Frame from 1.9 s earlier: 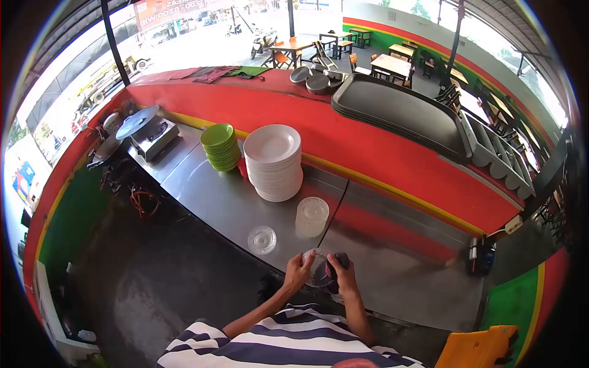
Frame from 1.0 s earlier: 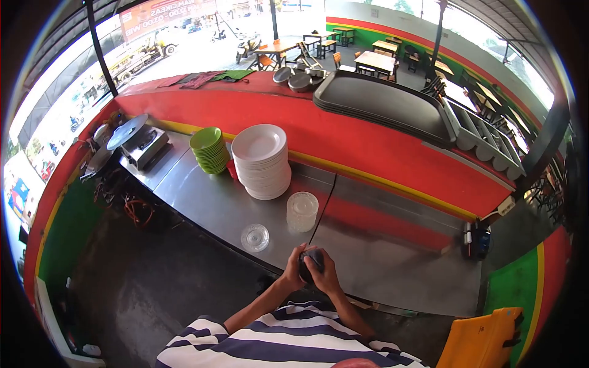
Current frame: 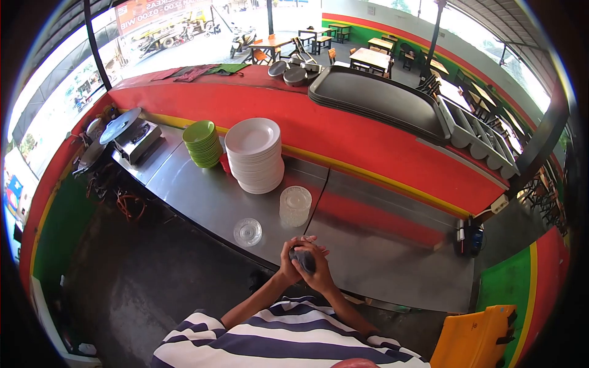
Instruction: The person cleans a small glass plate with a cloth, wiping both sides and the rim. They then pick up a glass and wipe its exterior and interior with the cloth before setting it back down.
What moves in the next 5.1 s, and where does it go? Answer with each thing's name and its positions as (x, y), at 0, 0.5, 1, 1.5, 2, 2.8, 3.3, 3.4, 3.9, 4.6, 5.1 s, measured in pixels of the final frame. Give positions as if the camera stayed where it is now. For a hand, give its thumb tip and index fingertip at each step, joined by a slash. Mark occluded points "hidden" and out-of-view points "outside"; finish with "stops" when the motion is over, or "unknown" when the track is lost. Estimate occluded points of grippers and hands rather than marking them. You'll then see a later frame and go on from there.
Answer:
dark gray cloth: (304, 260) (307, 261) (326, 248) (264, 211) (273, 210) (235, 202) (240, 186) (254, 188) (266, 213) (247, 225) (251, 229)
small clear glass plate: (298, 257) (295, 251) (277, 235) (253, 210) (262, 220) (240, 212) (250, 204) (252, 203) (251, 195) (244, 199) (257, 212)
left hand: (293, 241)/(316, 238) (283, 239)/(303, 234) (256, 215)/(277, 216) (238, 185)/(242, 200) (256, 196)/(257, 209) (239, 186)/(244, 194) (242, 188)/(247, 197) (239, 183)/(245, 192) (231, 170)/(235, 182) (223, 169)/(225, 188) (236, 180)/(248, 186)
right hand: (294, 262)/(298, 250) (301, 262)/(300, 251) (331, 250)/(337, 244) (255, 208)/(268, 204) (267, 203)/(277, 204) (229, 212)/(228, 200) (236, 186)/(243, 179) (249, 184)/(258, 180) (269, 202)/(270, 206) (263, 208)/(250, 212) (260, 216)/(258, 216)

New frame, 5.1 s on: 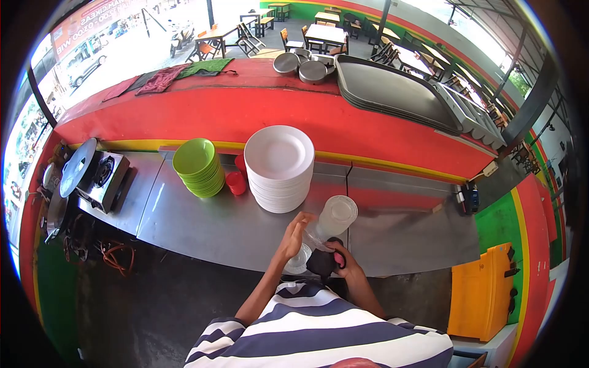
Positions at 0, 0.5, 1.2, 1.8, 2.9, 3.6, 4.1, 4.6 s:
dark gray cloth: (324, 260) (339, 247) (351, 240) (349, 238) (319, 260) stops
small clear glass plate: (317, 239) (324, 225) (343, 212) stops
left hand: (302, 218)/(312, 218) (309, 223)/(313, 219) (331, 214)/(326, 205) (334, 209)/(326, 202) (293, 255)/(284, 246) (286, 253)/(281, 249) (285, 252)/(282, 249) (296, 252)/(285, 249)
right hand: (330, 244)/(323, 244) (340, 232)/(339, 235) (353, 225)/(352, 231) (350, 225)/(348, 229) (314, 252)/(318, 250) (315, 254)/(317, 253) stops

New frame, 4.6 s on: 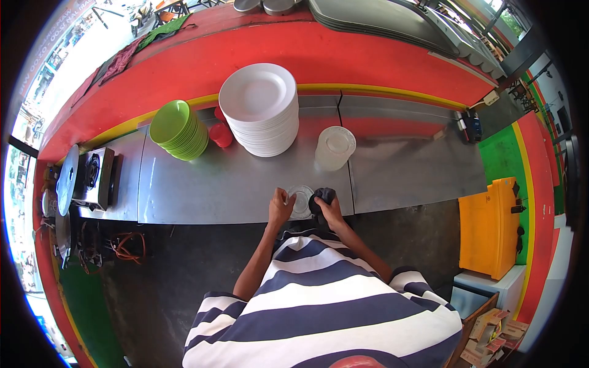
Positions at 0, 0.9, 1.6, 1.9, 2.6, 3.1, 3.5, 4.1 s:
dark gray cloth: (321, 201) (311, 188) (308, 195) (309, 185) (309, 190) (318, 207) (317, 207) (336, 199)
small clear glass plate: (300, 201) (303, 193) (302, 195) (301, 192) (302, 195) (301, 193) (303, 191) (315, 199)
left hand: (296, 196)/(284, 195) (291, 175)/(313, 169) (289, 180)/(308, 170) (287, 184)/(306, 174) (290, 182)/(311, 174) (280, 185)/(298, 169) (287, 182)/(303, 167) (297, 177)/(295, 198)
right hand: (316, 198)/(319, 194) (303, 209)/(303, 186) (303, 218)/(296, 197) (303, 204)/(298, 185) (303, 207)/(298, 193) (317, 220)/(312, 200) (316, 220)/(311, 202) (331, 194)/(332, 191)

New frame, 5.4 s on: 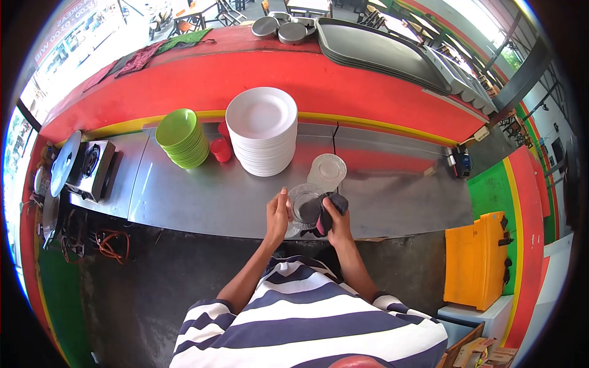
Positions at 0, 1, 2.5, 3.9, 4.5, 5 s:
dark gray cloth: (323, 212) (318, 219) (304, 199) (313, 197) (340, 197) (348, 217)
small clear glass plate: (306, 204) (302, 217) (296, 207) (303, 202) (318, 198) (332, 183)
left hand: (282, 189)/(289, 207) (295, 195)/(300, 207) (287, 192)/(307, 193) (293, 185)/(312, 188) (301, 185)/(316, 191) (314, 172)/(327, 177)
right hand: (325, 201)/(325, 201) (313, 212)/(311, 210) (292, 205)/(297, 192) (300, 207)/(304, 194) (334, 186)/(339, 184) (348, 209)/(352, 192)

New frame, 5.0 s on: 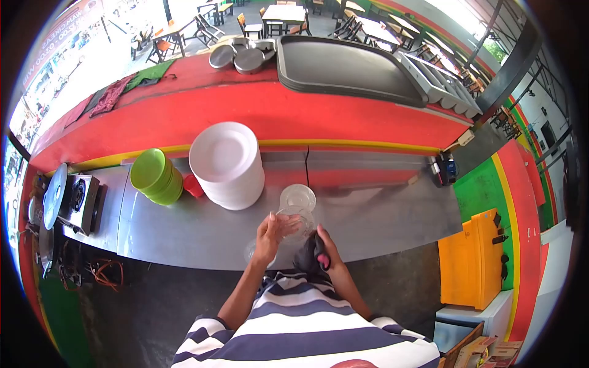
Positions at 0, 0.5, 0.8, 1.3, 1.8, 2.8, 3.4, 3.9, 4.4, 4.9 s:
dark gray cloth: (313, 255) (333, 241) (334, 239) (327, 232) (326, 233) (322, 224) (320, 224) (315, 237) (287, 255) (279, 261)
small clear glass plate: (294, 224) (321, 227) (314, 229) (303, 220) (302, 214) (298, 202) stops
left hand: (273, 216)/(288, 219) (303, 221)/(311, 217) (298, 227)/(302, 221) (291, 224)/(290, 215) (295, 219)/(289, 212) (299, 209)/(281, 206) (300, 208)/(283, 206) (277, 229)/(269, 227) (247, 251)/(239, 250) (248, 256)/(240, 257)
right hand: (312, 248)/(317, 228) (341, 215)/(330, 225) (331, 221)/(328, 227) (317, 216)/(318, 212) (316, 220)/(321, 226) (315, 207)/(316, 212) (313, 209)/(315, 211) (308, 223)/(309, 224) (278, 244)/(281, 239) (273, 252)/(277, 248)

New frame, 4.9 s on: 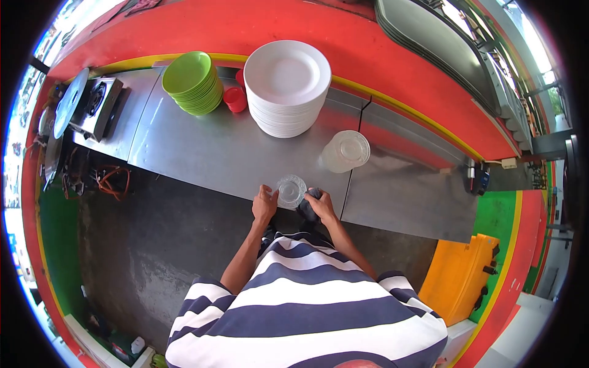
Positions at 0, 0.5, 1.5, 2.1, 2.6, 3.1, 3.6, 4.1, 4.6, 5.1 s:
dark gray cloth: (308, 206) (307, 208) (309, 206) (297, 212) (289, 192) (323, 205) (348, 224) (375, 216) (327, 227) (360, 219)
small clear glass plate: (290, 191) (289, 191) (294, 182) (280, 188) (282, 188) (312, 202) (343, 223) (350, 225) (315, 219) (324, 215)
left hand: (277, 192)/(268, 191) (277, 190)/(269, 190) (280, 180)/(276, 179) (258, 169)/(288, 172) (267, 171)/(297, 170) (303, 190)/(324, 180) (342, 209)/(356, 195) (332, 215)/(353, 202) (301, 205)/(323, 188) (306, 207)/(323, 188)
right hand: (305, 195)/(309, 191) (304, 196)/(305, 195) (311, 193)/(313, 189) (294, 198)/(297, 197) (284, 197)/(298, 178) (315, 216)/(325, 201) (361, 213)/(351, 215) (389, 207)/(376, 202) (322, 247)/(325, 228) (367, 220)/(366, 212)

